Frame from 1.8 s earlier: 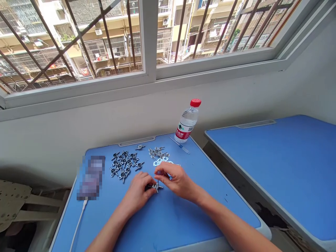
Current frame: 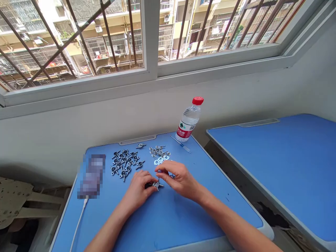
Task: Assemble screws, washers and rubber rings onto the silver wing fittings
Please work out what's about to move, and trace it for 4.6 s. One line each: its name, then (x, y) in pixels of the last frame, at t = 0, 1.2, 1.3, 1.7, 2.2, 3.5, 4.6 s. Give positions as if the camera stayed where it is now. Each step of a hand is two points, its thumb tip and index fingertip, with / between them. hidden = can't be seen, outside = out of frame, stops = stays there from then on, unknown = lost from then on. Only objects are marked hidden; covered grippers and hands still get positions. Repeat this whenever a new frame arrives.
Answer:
right hand: (158, 171)/(156, 176) (158, 169)/(160, 174) (157, 170)/(161, 174) (160, 171)/(151, 168) (160, 169)/(157, 174) (158, 171)/(153, 170) (153, 180)/(144, 178)

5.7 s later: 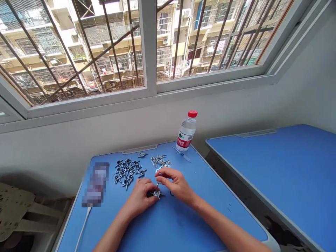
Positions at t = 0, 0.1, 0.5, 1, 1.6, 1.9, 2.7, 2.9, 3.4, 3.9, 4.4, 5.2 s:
assembled silver wing fitting: (157, 193) (157, 194) (157, 194) (157, 197) (158, 195) (158, 195) (157, 194) (157, 194) (158, 194) (156, 193) (147, 178) (145, 158)
small screwdriver: (158, 183) (158, 182) (159, 183) (160, 184) (161, 185) (160, 185) (160, 186) (160, 186) (160, 186) (159, 186) (167, 168) (170, 166)
left hand: (156, 196)/(159, 194) (155, 197)/(160, 195) (157, 196)/(157, 197) (159, 194)/(154, 199) (156, 197)/(161, 196) (158, 198)/(161, 195) (158, 196)/(160, 195) (158, 196)/(160, 195) (157, 195)/(159, 195) (155, 194)/(155, 194) (147, 179)/(147, 177) (142, 160)/(145, 156)
right hand: (157, 177)/(156, 180) (157, 176)/(156, 180) (155, 184)/(151, 188) (153, 187)/(149, 193) (160, 178)/(160, 183) (159, 180)/(159, 186) (160, 181)/(159, 187) (159, 180)/(158, 188) (158, 179)/(158, 184) (158, 180)/(159, 184) (167, 162)/(166, 164) (169, 161)/(167, 162)

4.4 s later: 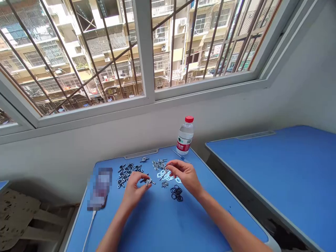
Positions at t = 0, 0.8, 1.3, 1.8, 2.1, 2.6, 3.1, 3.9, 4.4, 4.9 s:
assembled silver wing fitting: (149, 181) (146, 162) stops
small screwdriver: (167, 172) (170, 169) (169, 169) (180, 169) hidden hidden hidden hidden hidden hidden
wing fitting with dark round body: (144, 177) (144, 177) (147, 183) (155, 199) (152, 197) stops
small silver lever piece: hidden hidden hidden hidden hidden (170, 166) (152, 192) (151, 197) stops
left hand: (148, 182)/(149, 180) (144, 165)/(147, 161) (146, 187)/(151, 183) (152, 203)/(155, 193) (153, 201)/(155, 198) (149, 200)/(153, 197) (149, 200)/(153, 198) (149, 199)/(153, 196) stops
right hand: (167, 165)/(167, 167) (168, 164)/(168, 166) (169, 165)/(168, 166) (180, 155)/(179, 161) (174, 161)/(173, 163) (173, 168)/(169, 169) (161, 192)/(154, 196) (164, 182)/(161, 184) (179, 181)/(177, 185) (180, 184)/(177, 187)

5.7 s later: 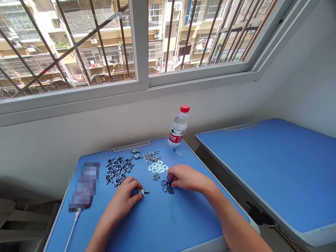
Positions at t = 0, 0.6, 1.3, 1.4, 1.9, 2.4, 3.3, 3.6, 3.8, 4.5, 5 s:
black rubber ring: hidden (168, 178) (151, 187) (146, 193) (145, 194) (143, 193) hidden hidden hidden hidden hidden
silver washer: hidden hidden hidden hidden hidden hidden hidden hidden (160, 169) (160, 169) (145, 190)
left hand: (140, 194)/(143, 192) (139, 197)/(143, 193) (141, 196)/(145, 193) (141, 196)/(145, 193) (140, 196)/(145, 193) (141, 196)/(144, 194) (140, 197)/(144, 193) (137, 199)/(144, 193) (137, 199)/(142, 193) (133, 195)/(141, 187) (143, 183)/(143, 195)
right hand: (175, 185)/(172, 184) (174, 183)/(176, 186) (152, 184)/(153, 189) (150, 189)/(150, 194) (149, 196)/(147, 202) (147, 191)/(145, 195) (165, 166)/(163, 170) (167, 168)/(164, 168) (163, 171)/(161, 168) (161, 169)/(161, 173) (147, 191)/(139, 183)

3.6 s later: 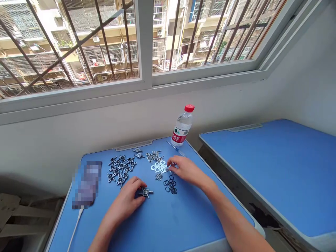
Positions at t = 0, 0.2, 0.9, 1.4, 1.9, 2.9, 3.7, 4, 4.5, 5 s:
silver washer: hidden (163, 169) (163, 169) (148, 190) stops
left hand: (140, 198)/(147, 192) (140, 198)/(145, 192) (136, 194)/(144, 186) (146, 183)/(146, 194) (143, 184)/(145, 189) (142, 200)/(147, 192) (145, 197)/(146, 193) stops
right hand: (170, 168)/(167, 168) (166, 171)/(164, 168) (164, 168)/(165, 172) (151, 190)/(142, 183) (153, 189)/(153, 194) (152, 186)/(152, 189) (156, 194)/(153, 195) stops

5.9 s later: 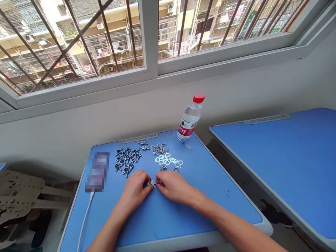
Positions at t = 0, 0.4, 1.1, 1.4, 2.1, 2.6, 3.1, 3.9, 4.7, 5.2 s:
wing fitting with dark round body: (151, 183) (151, 186) (152, 184) (152, 185) (152, 189) stops
small silver lever piece: (153, 184) (153, 186) (152, 186) (153, 186) (153, 190) stops
silver washer: (151, 183) (151, 185) (152, 184) (152, 185) (152, 189) stops
left hand: (149, 185)/(150, 186) (148, 186)/(150, 187) (146, 184)/(149, 186) (149, 186)/(149, 187) (151, 191)/(150, 191) stops
right hand: (160, 184)/(159, 187) (160, 186)/(159, 190) (160, 185)/(158, 188) (161, 186)/(160, 190) (161, 189)/(161, 193) (162, 191)/(161, 194) (161, 187)/(160, 190) (167, 172)/(164, 173) (168, 172)/(165, 175) (171, 167)/(166, 170)

